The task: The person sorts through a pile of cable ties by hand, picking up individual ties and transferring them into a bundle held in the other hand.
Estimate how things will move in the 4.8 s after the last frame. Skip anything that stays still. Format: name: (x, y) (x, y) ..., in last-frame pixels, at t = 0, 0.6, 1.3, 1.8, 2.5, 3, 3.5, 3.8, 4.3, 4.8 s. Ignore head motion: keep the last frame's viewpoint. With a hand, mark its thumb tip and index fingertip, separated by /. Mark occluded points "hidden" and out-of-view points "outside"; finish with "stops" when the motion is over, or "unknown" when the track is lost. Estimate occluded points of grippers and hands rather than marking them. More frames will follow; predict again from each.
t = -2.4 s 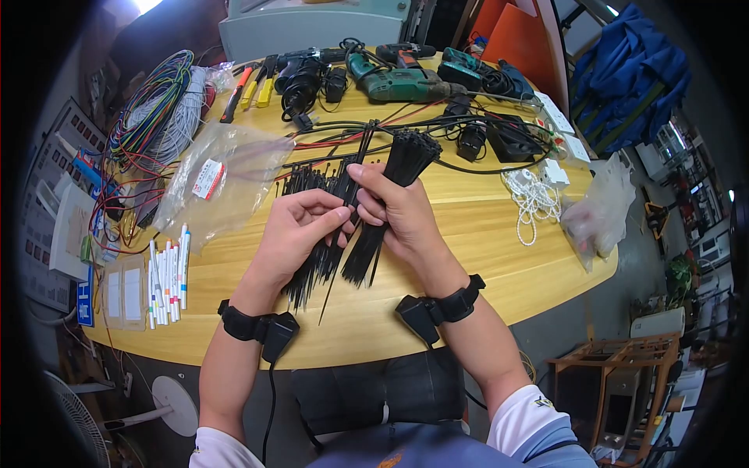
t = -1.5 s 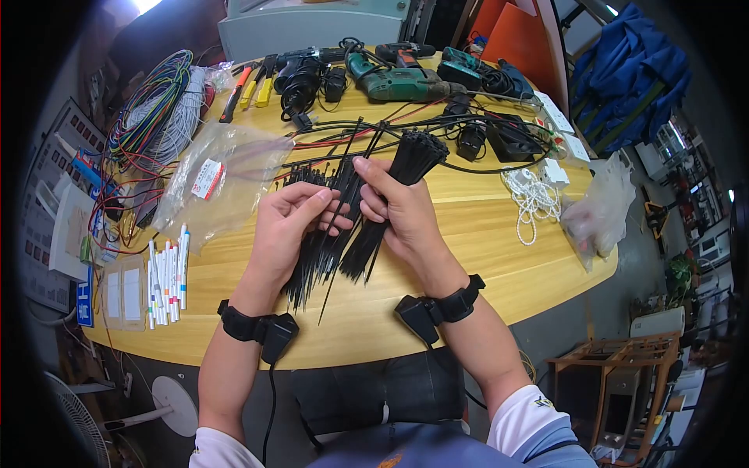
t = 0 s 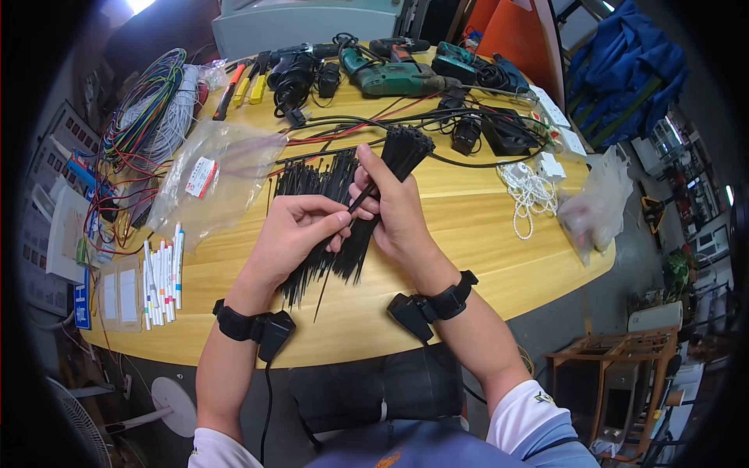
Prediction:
small bunch of black cable ties: hidden hidden (315, 220) (323, 195) (337, 200) (326, 194) (323, 204) stops
left hand: (346, 217)/(352, 215) (343, 205)/(347, 219) (319, 218)/(311, 222) (329, 200)/(323, 204) (333, 205)/(336, 204) (320, 192)/(332, 194) stops
right hand: (365, 147)/(370, 175) (394, 138)/(388, 179) (386, 143)/(395, 175) (367, 149)/(370, 168) (370, 149)/(371, 155) (368, 152)/(370, 157) (337, 176)/(339, 177) stops

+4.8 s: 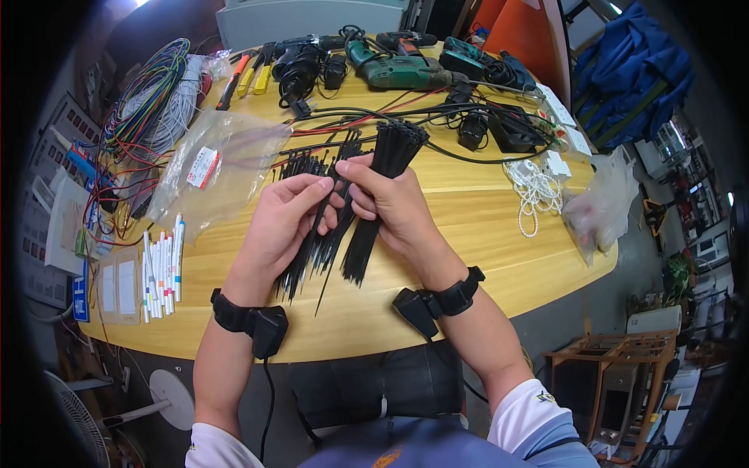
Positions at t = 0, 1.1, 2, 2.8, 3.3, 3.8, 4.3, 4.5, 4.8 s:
thick bundle of black cable ties: (377, 199) (393, 187) (392, 188) (394, 189) (400, 186) (401, 190) (394, 189) stops
small bunch of black cable ties: (329, 197) (355, 187) (365, 194) (369, 209) hidden hidden hidden hidden hidden
small bunch of black cable ties: hidden hidden hidden hidden hidden (293, 205) (292, 173) (321, 166) (322, 176)
left hand: (327, 181)/(336, 188) (338, 193)/(349, 191) (350, 205)/(354, 200) (349, 198)/(355, 215) (319, 206)/(294, 204) (301, 207)/(288, 209) (302, 163)/(297, 164) (325, 157)/(327, 159) (327, 166)/(342, 180)
right hand: (344, 166)/(347, 168) (391, 131)/(388, 148) (389, 134)/(380, 162) (426, 125)/(410, 163) (435, 127)/(420, 153) (424, 125)/(418, 152) (401, 131)/(406, 160) (394, 131)/(399, 159) (374, 143)/(379, 156)

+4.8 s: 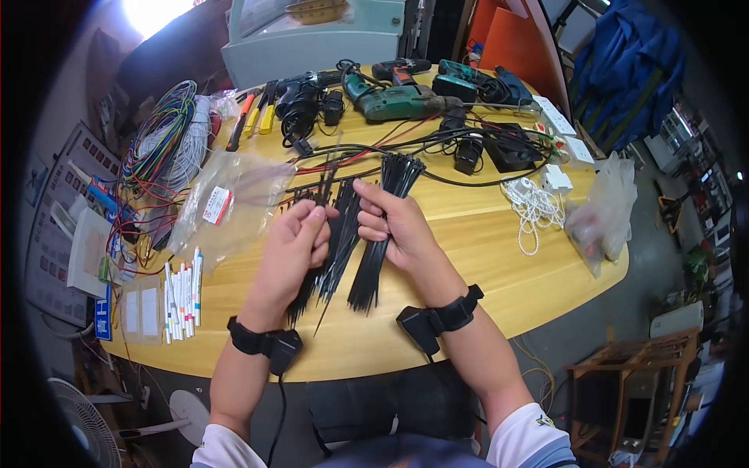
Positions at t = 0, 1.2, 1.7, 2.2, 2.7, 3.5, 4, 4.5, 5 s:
small bunch of black cable ties: (317, 215) (348, 230) (349, 231) (343, 228) (338, 224) (335, 224) (337, 223) (338, 223) (344, 225)
left hand: (321, 207)/(336, 218) (346, 228)/(357, 237) (347, 230)/(360, 237) (343, 225)/(355, 232) (337, 219)/(350, 229) (331, 215)/(346, 226) (333, 217)/(350, 221) (335, 220)/(351, 225) (340, 223)/(355, 224)
right hand: (361, 182)/(368, 193) (374, 174)/(367, 182) (371, 181)/(381, 194) (371, 176)/(365, 187) (371, 176)/(358, 189) (349, 195)/(350, 194) (347, 197)/(349, 193) (343, 203)/(346, 206) (353, 189)/(369, 203)

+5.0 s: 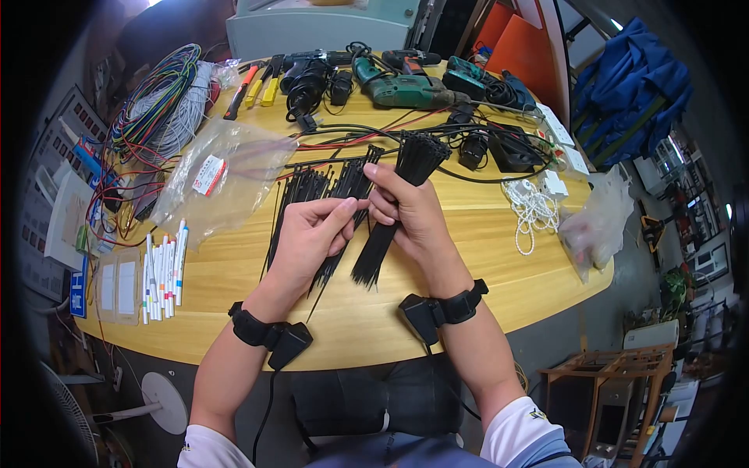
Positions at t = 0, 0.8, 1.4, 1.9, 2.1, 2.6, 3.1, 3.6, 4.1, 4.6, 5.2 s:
thick bundle of black cable ties: (394, 207) (391, 209) (387, 212) (402, 201) (398, 203) (380, 213) (378, 220) (397, 204) stops
small bunch of black cable ties: hidden hidden hidden hidden hidden hidden hidden hidden (331, 228) (340, 200) (366, 208)
left hand: (353, 201)/(365, 204) (345, 193)/(358, 216) (348, 195)/(356, 221) (358, 209)/(367, 222) (356, 208)/(365, 222) (356, 205)/(368, 222) (362, 209)/(370, 231) (358, 206)/(360, 228) (337, 227)/(327, 227) (340, 206)/(336, 211) (361, 215)/(357, 220)
right hand: (371, 167)/(386, 183) (364, 173)/(381, 191) (354, 183)/(376, 196) (384, 160)/(402, 181) (381, 160)/(397, 179) (354, 175)/(365, 195) (354, 175)/(362, 201) (411, 141)/(399, 173) (416, 145)/(412, 172) (386, 155)/(391, 176) (383, 158)/(394, 175)

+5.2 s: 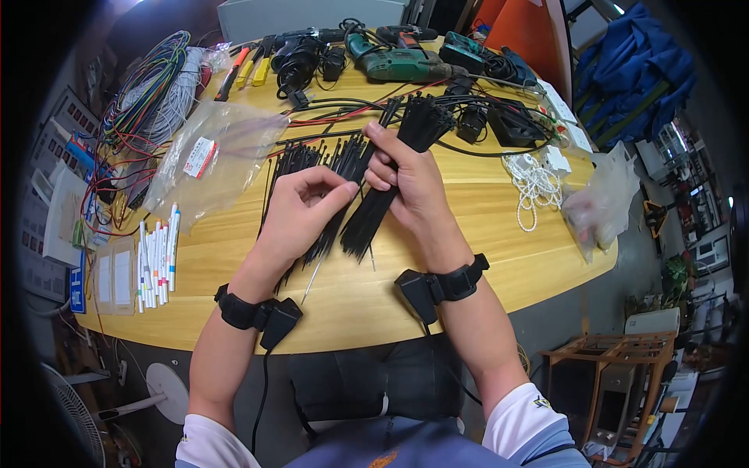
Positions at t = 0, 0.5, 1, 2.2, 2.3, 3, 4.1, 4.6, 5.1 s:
small bunch of black cable ties: (357, 179) (344, 175) stops
left hand: (352, 187)/(348, 193) (340, 173)/(346, 178) (338, 173)/(340, 177) (336, 171)/(343, 177) (336, 171)/(342, 177) (332, 168)/(339, 177) stops
right hand: (373, 126)/(385, 144) (350, 141)/(361, 156) (365, 131)/(363, 138) (353, 141)/(368, 156) (352, 142)/(369, 156) (350, 145)/(356, 153) stops

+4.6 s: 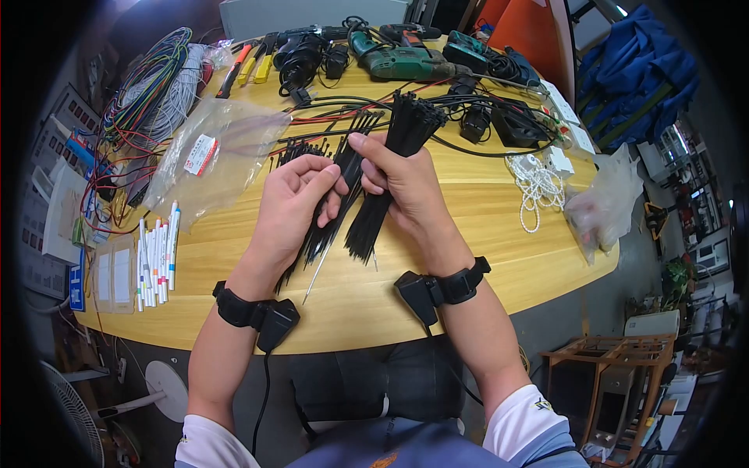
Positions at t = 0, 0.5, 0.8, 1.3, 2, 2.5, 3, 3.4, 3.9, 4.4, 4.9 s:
thick bundle of black cable ties: (389, 174) (389, 175) (389, 174) (387, 175) (383, 178) (396, 170) (387, 175) (386, 177) (388, 179) (403, 176) (404, 176)
small bunch of black cable ties: (345, 171) (344, 171) (345, 170) (344, 170) (344, 172) (357, 174) (360, 177) (363, 183) (370, 184) hidden hidden
left hand: (335, 167)/(338, 170) (336, 167)/(340, 170) (337, 168)/(342, 172) (335, 166)/(340, 172) (337, 169)/(343, 173) (346, 179)/(355, 188) (352, 183)/(363, 192) (358, 191)/(368, 203) (362, 192)/(370, 204) (341, 175)/(335, 186) (341, 210)/(323, 205)
right hand: (356, 138)/(361, 149) (355, 140)/(363, 151) (355, 140)/(368, 155) (353, 143)/(359, 150) (349, 146)/(358, 159) (375, 127)/(381, 137) (369, 126)/(380, 151) (372, 123)/(368, 149) (376, 126)/(386, 157) (422, 110)/(418, 143) (415, 109)/(415, 144)

